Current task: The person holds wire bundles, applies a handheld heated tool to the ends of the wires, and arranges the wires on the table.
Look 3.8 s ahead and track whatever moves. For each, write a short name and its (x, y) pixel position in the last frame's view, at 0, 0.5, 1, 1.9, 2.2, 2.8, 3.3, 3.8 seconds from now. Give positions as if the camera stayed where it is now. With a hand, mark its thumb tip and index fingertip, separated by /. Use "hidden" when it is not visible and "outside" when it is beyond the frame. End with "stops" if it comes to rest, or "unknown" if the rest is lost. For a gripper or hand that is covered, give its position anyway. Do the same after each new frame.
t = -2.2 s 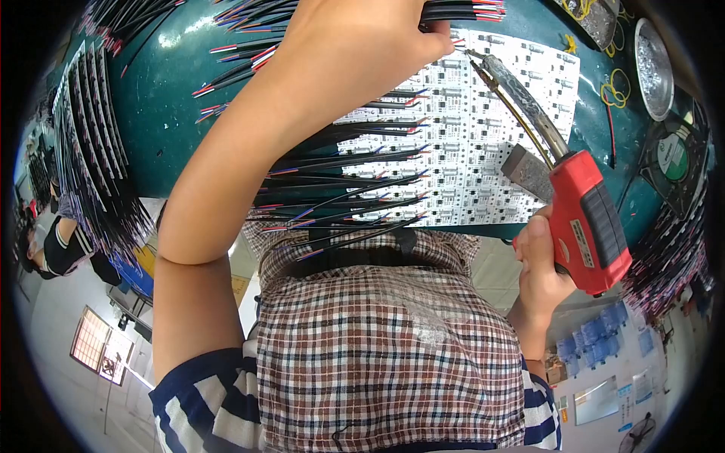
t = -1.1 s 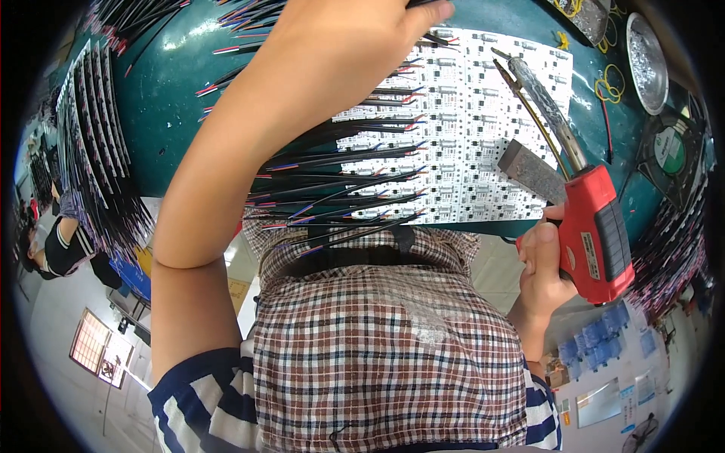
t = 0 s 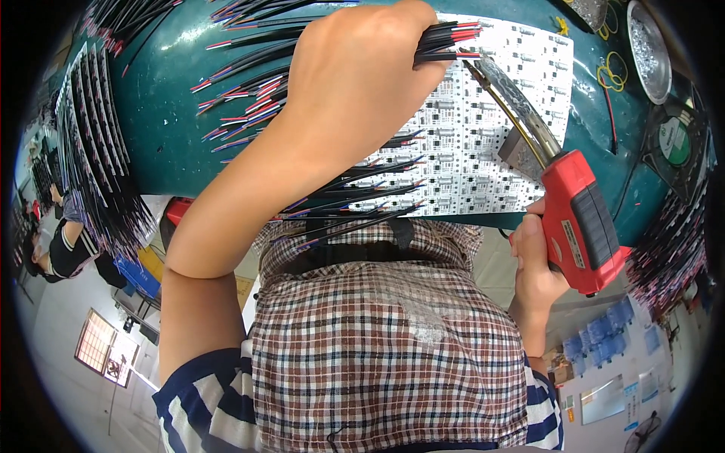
red soldering gun: (578, 213) (580, 212) (576, 221) (573, 225) (570, 224) (583, 236) (574, 249) (568, 242)
bundle of black wires: (431, 42) (435, 43) (435, 38) (437, 42) (443, 44) (435, 19) (428, 74) (432, 73)
left hand: (434, 51)/(417, 40) (437, 53)/(417, 43) (435, 58)/(411, 39) (442, 59)/(421, 43) (440, 56)/(424, 39) (437, 36)/(418, 20) (442, 95)/(422, 70) (445, 88)/(428, 69)
right hand: (523, 219)/(542, 197) (528, 214)/(544, 196) (522, 221)/(541, 202) (513, 230)/(531, 209) (518, 226)/(538, 208) (530, 232)/(543, 215) (527, 243)/(538, 231) (518, 239)/(534, 219)

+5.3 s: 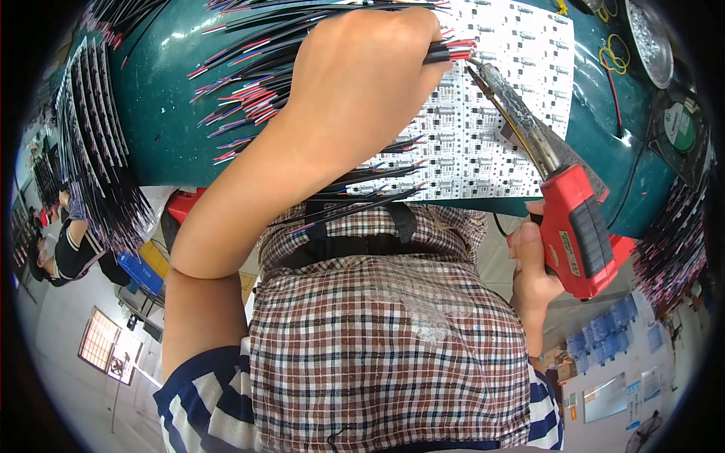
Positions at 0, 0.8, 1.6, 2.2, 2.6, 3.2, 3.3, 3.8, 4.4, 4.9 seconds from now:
red soldering gun: (574, 224) (574, 227) (578, 234) (580, 248) (572, 252) (561, 234) (558, 230) (564, 237) (567, 243) (557, 243)
bundle of black wires: (435, 52) (438, 47) (443, 54) (387, 11) (427, 87) (429, 78) (428, 78) (430, 72) (437, 72) (439, 67)
left hand: (442, 60)/(420, 45) (443, 61)/(412, 52) (440, 70)/(420, 52) (419, 11)/outside (446, 93)/(437, 66) (439, 94)/(419, 78) (439, 94)/(421, 77) (438, 88)/(426, 71) stops
right hand: (524, 221)/(541, 202) (519, 228)/(539, 207) (526, 230)/(536, 219) (531, 239)/(534, 234) (520, 245)/(528, 240) (510, 235)/(524, 219) (510, 233)/(524, 217) (514, 237)/(534, 217) (513, 241)/(528, 226) (509, 241)/(523, 228)

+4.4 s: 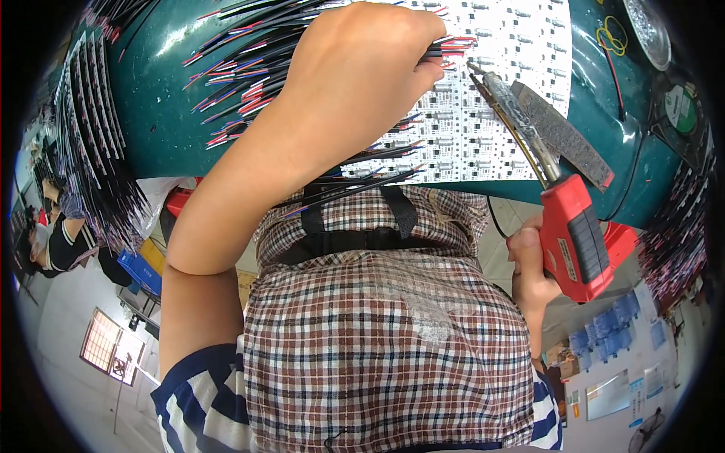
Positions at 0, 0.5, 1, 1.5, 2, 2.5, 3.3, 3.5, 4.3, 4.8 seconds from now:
red soldering gun: (572, 230) (562, 230) (558, 231) (569, 239) (572, 241) (557, 231) (565, 231) (559, 232) stops
bundle of black wires: (433, 51) (435, 47) (434, 48) (434, 53) (429, 66) (424, 78) (429, 74) (427, 69) (428, 60) (430, 62)
left hand: (445, 63)/(417, 52) (440, 65)/(420, 48) (440, 64)/(416, 51) (441, 66)/(419, 51) (436, 3)/outside (438, 82)/(420, 68) (439, 82)/(421, 64) (444, 83)/(430, 63) (443, 78)/(430, 50) (442, 82)/(429, 54)

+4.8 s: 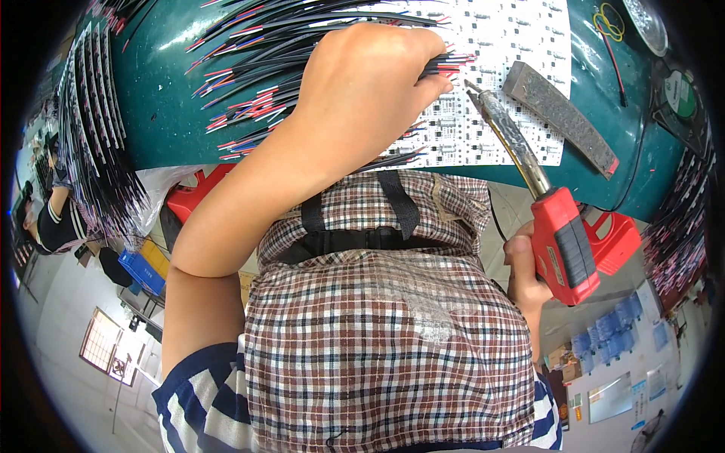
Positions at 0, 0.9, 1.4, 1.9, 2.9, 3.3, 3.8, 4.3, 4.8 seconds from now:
bundle of black wires: (433, 66) (427, 20) (429, 90) (423, 83) (426, 87) (425, 80) (428, 82) (429, 74) (432, 75)
left hand: (445, 86)/(432, 58) (439, 52)/(424, 39) (442, 91)/(439, 69) (438, 90)/(424, 72) (437, 90)/(425, 72) (439, 86)/(425, 72) (440, 89)/(426, 73) (442, 83)/(432, 63) (444, 86)/(436, 61)
right hand: (511, 234)/(523, 224) (522, 232)/(535, 221) (514, 239)/(529, 222) (510, 233)/(522, 213) (508, 230)/(519, 220) (507, 232)/(516, 221) (509, 236)/(518, 227) (496, 240)/(506, 232) (517, 238)/(524, 230)

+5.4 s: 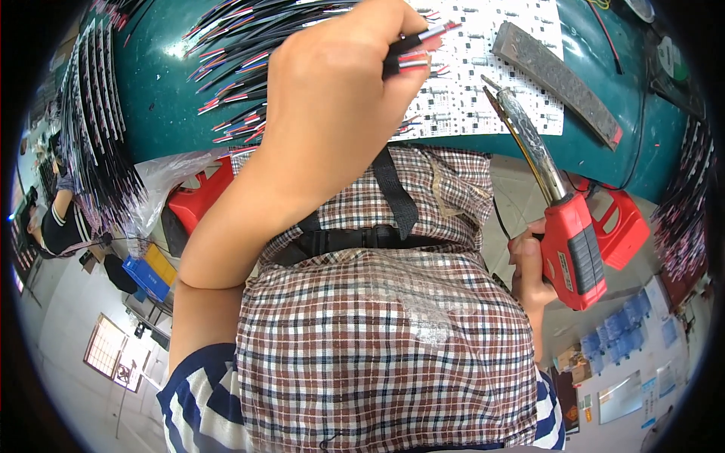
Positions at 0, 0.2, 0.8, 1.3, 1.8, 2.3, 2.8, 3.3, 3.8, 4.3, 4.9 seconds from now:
red soldering gun: (571, 243) (570, 244) (553, 228) (564, 233) (557, 231) (558, 234) (556, 236) (560, 241) (565, 238) (557, 246) (547, 237)
bundle of black wires: (402, 53) (424, 90) (419, 98) (421, 94) (419, 87) (422, 83) (418, 72) (419, 71) (410, 55) (418, 108) (420, 106)
left hand: (423, 57)/(411, 40) (439, 80)/(429, 70) (427, 97)/(420, 83) (428, 93)/(418, 80) (435, 89)/(417, 75) (436, 87)/(421, 70) (436, 86)/(420, 62) (433, 86)/(420, 64) (431, 67)/(415, 60) (431, 106)/(420, 96) (428, 105)/(418, 94)
right hand: (526, 237)/(536, 225) (523, 238)/(533, 224) (506, 229)/(516, 216) (510, 229)/(520, 221) (510, 230)/(518, 222) (511, 234)/(519, 225) (508, 234)/(515, 230) (511, 236)/(521, 223) (516, 234)/(527, 216) (511, 245)/(522, 224) (503, 237)/(509, 231)

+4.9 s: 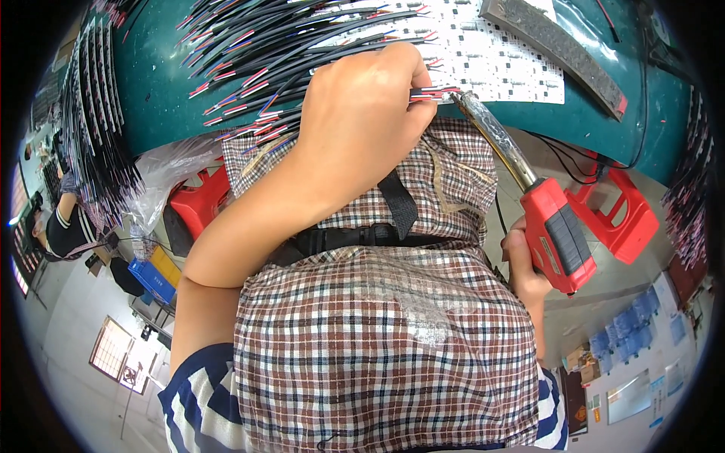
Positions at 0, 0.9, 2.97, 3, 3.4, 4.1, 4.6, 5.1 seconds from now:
red soldering gun: (555, 229) (557, 225) (579, 236) (582, 237) (605, 229) (621, 214) (644, 229) (649, 231)
bundle of black wires: (418, 95) (421, 87) (423, 78) (426, 81) outside hidden hidden hidden
left hand: (426, 94)/(416, 83) (430, 89)/(415, 79) (435, 84)/(417, 70) (433, 87)/(418, 73) outside outside outside unknown
right hand: (510, 231)/(515, 224) (512, 226)/(518, 218) (530, 232)/(529, 234) (535, 232)/(532, 233) (565, 224)/(565, 215) (578, 211)/(579, 203) (596, 216)/(603, 206) (602, 215)/(608, 205)

